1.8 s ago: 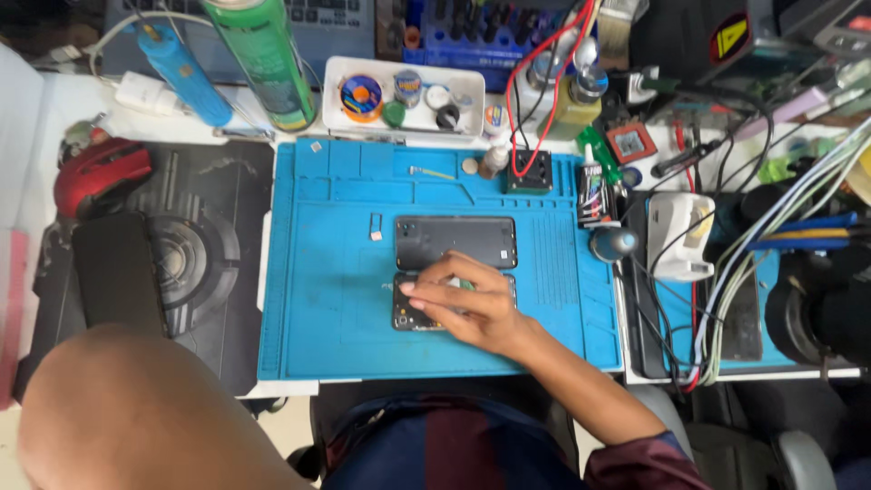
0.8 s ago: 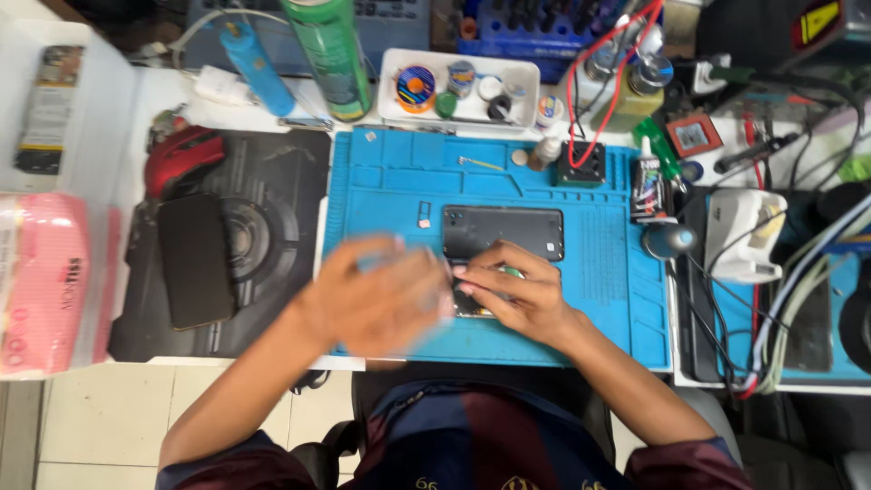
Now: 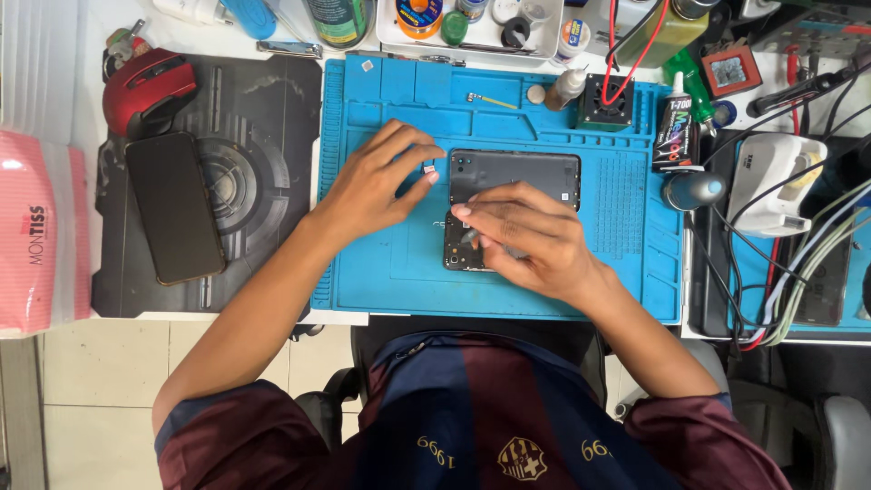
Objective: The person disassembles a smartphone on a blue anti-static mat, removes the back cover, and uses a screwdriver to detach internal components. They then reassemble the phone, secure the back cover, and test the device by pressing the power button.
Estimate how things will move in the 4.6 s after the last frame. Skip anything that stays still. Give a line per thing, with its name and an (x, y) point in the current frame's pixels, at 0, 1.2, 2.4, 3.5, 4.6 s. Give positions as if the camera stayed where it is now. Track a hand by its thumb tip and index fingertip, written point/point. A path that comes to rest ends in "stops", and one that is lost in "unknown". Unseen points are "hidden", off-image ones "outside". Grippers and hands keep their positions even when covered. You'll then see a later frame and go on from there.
silver precision screwdriver with red cap: (471, 234) (476, 231) (481, 226) (508, 206) (654, 182)
left hand: (434, 178)/(438, 157) (456, 242)/(457, 208) (459, 247)/(461, 211) (474, 246)/(474, 210) (503, 172)/(504, 164)
right hand: (479, 242)/(461, 210) (482, 229)/(469, 204) (485, 237)/(478, 213) (506, 215)/(513, 176) (655, 175)/(662, 158)

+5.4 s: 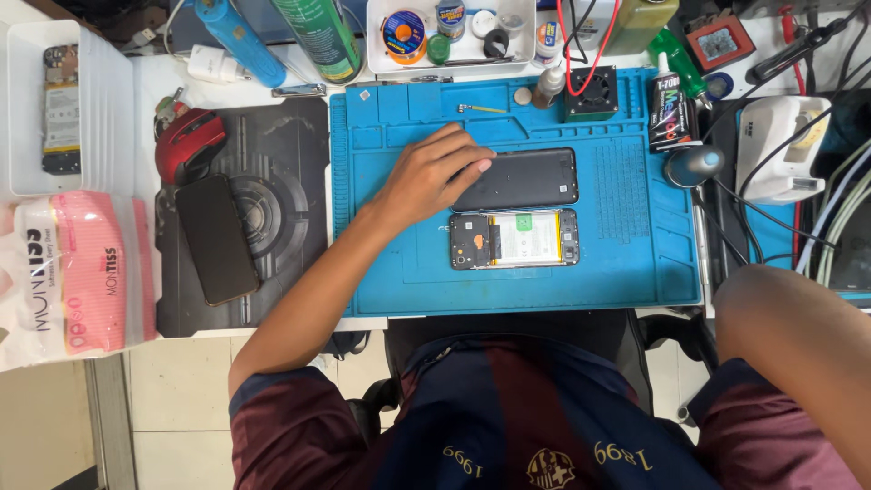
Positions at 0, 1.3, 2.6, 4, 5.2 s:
silver precision screwdriver with red cap: hidden hidden (489, 197) (457, 204) (474, 204)
left hand: (487, 165)/(487, 157) (483, 157)/(479, 150) (466, 269)/(450, 212) (461, 242)/(458, 198) (464, 228)/(463, 214)
right hand: (867, 216)/outside (724, 284)/(799, 240) (488, 206)/(488, 174) (453, 216)/(439, 186) (467, 208)/(455, 179)

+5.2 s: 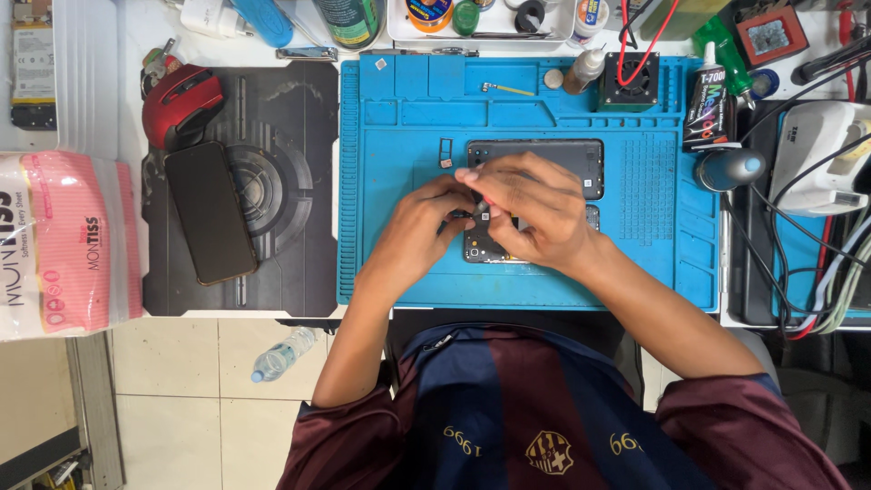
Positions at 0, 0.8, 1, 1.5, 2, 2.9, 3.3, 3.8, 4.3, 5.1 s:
silver precision screwdriver with red cap: (486, 203) (481, 201) (484, 202) (489, 203) (486, 200) (485, 199) (486, 192) (495, 186) (555, 179) (532, 216)
left hand: (471, 222)/(471, 207) (471, 224)/(471, 207) (470, 223)/(471, 209) (473, 224)/(472, 211) (473, 224)/(472, 211) (470, 224)/(471, 208) (471, 225)/(472, 209) (475, 224)/(473, 210) (498, 222)/(496, 211) (498, 172)/(510, 160)
right hand: (478, 205)/(468, 175) (479, 204)/(474, 170) (479, 206)/(474, 170) (488, 201)/(472, 173) (483, 202)/(472, 173) (483, 202)/(471, 168) (482, 200)/(468, 158) (488, 191)/(485, 143) (551, 178)/(581, 127) (510, 224)/(519, 183)

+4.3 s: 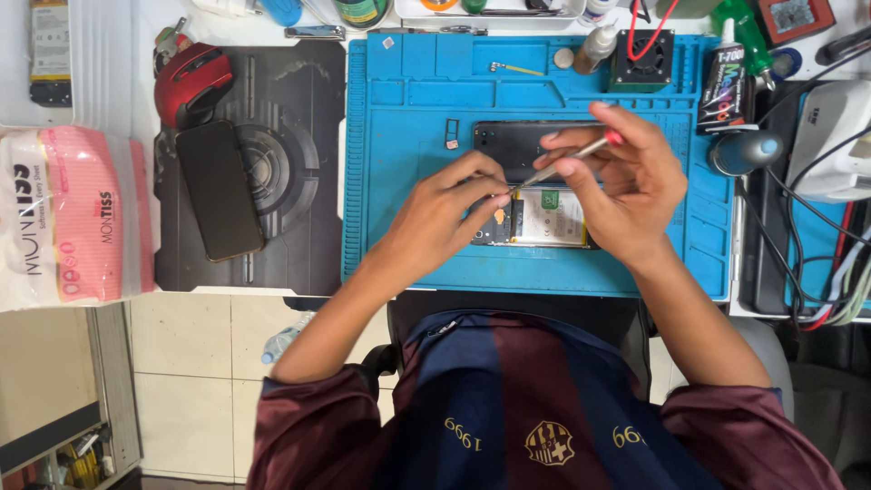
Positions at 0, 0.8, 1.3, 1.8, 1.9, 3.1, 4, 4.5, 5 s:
silver precision screwdriver with red cap: (565, 162) (541, 200) (527, 204) (513, 208) (510, 209) (531, 192) stops
left hand: (506, 206)/(504, 195) (507, 156)/(521, 144) (521, 167)/(546, 156) (494, 173)/(520, 156) (483, 209)/(506, 185) (495, 251)/(496, 201) stops
right hand: (561, 161)/(593, 107) (518, 208)/(528, 166) (499, 230)/(491, 216) (497, 221)/(499, 200) (509, 208)/(497, 184) (528, 194)/(524, 172) (527, 197)/(525, 180) (521, 199)/(526, 180) (520, 201)/(525, 176)

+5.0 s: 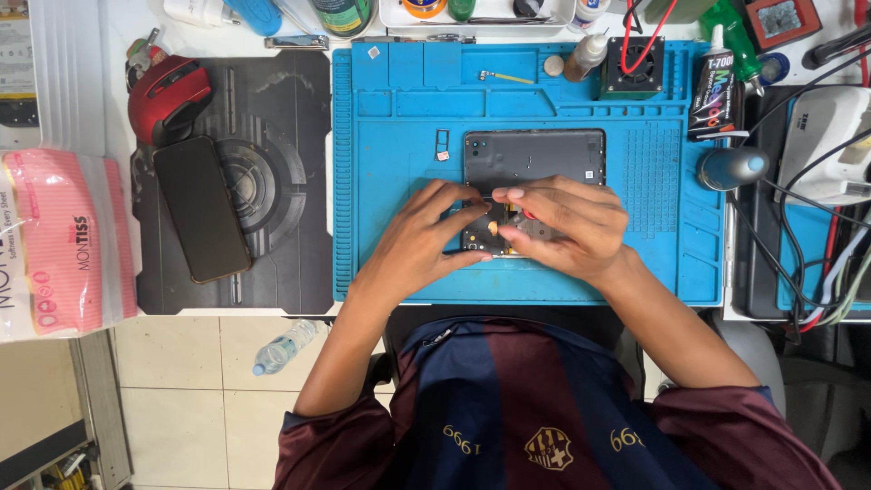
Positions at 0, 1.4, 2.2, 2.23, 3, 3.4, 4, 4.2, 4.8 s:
silver precision screwdriver with red cap: (517, 210) (533, 206) (570, 206) (569, 208) hidden hidden (504, 227) (520, 234) (518, 241)
left hand: (487, 261)/(486, 213) (495, 246)/(501, 223) (504, 228)/(498, 217) (503, 226)/(496, 216) (532, 179)/(529, 171) (519, 170)/(517, 165) (485, 261)/(478, 211) (495, 267)/(488, 216) (493, 263)/(489, 222)
right hand: (510, 216)/(514, 191) (522, 216)/(529, 177) (565, 204)/(594, 167) (565, 206)/(593, 169) (492, 277)/(498, 258) (501, 260)/(497, 246) (507, 234)/(505, 211) (515, 234)/(517, 209) (519, 232)/(512, 216)

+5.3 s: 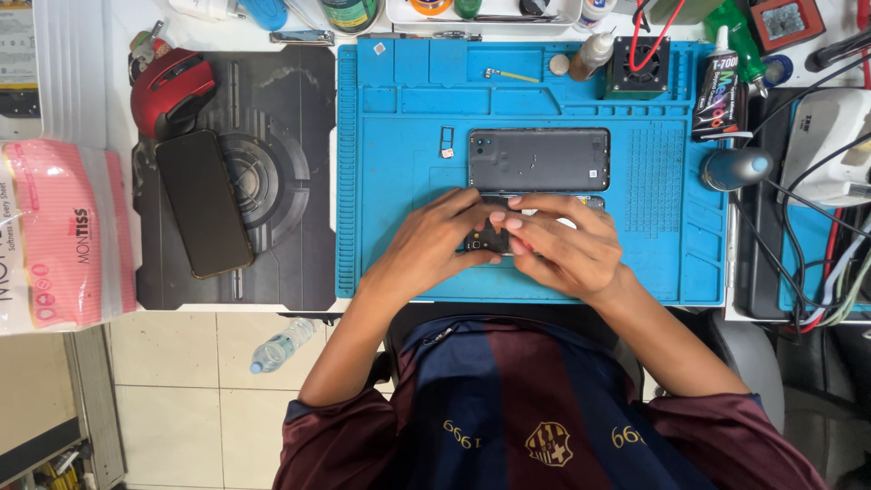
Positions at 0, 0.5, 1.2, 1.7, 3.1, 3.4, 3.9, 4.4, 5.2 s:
silver precision screwdriver with red cap: (517, 238) (517, 240) (517, 241) (518, 242) (546, 222) (557, 218) (519, 238) (516, 237) (498, 260)
left hand: (496, 262)/(491, 217) (497, 262)/(490, 219) (497, 262)/(489, 221) (497, 264)/(490, 222) (503, 255)/(501, 243) (487, 226)/(482, 218) (480, 210)/(477, 201) (479, 210)/(477, 202) (509, 167)/(505, 159)
right hand: (511, 232)/(512, 216) (510, 237)/(517, 218) (515, 231)/(519, 215) (512, 238)/(520, 217) (535, 221)/(556, 190) (545, 216)/(569, 188) (505, 243)/(522, 220) (501, 244)/(519, 219) (484, 263)/(476, 251)

